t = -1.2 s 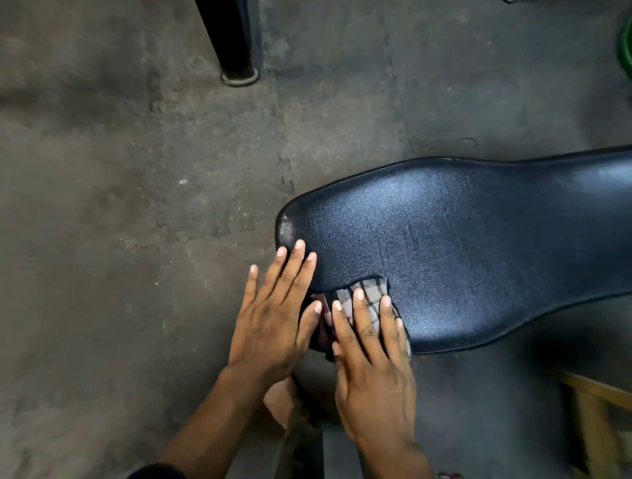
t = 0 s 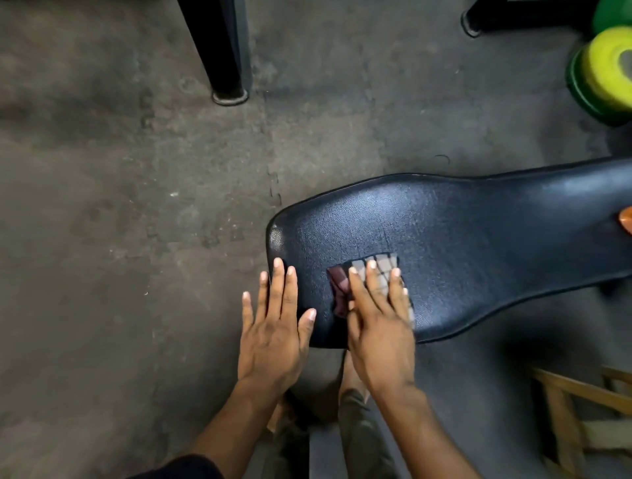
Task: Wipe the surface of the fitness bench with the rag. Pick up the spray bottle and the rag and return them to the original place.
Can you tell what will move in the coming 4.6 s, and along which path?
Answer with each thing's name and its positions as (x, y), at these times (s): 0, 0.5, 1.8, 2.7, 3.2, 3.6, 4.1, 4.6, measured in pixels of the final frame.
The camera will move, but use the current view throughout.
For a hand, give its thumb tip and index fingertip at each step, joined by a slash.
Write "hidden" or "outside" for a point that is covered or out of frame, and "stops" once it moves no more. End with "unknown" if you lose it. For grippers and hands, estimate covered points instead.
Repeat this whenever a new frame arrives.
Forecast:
checkered cloth rag: (369, 284) (361, 317) outside outside outside outside outside outside
spray bottle with blue nozzle: (626, 219) (626, 219) (626, 219) (622, 220) (626, 227) outside outside outside
left hand: (308, 311)/(287, 272) (319, 323)/(297, 278) outside outside outside outside outside outside
right hand: (352, 315)/(354, 272) (367, 348)/(346, 300) outside outside outside outside outside outside

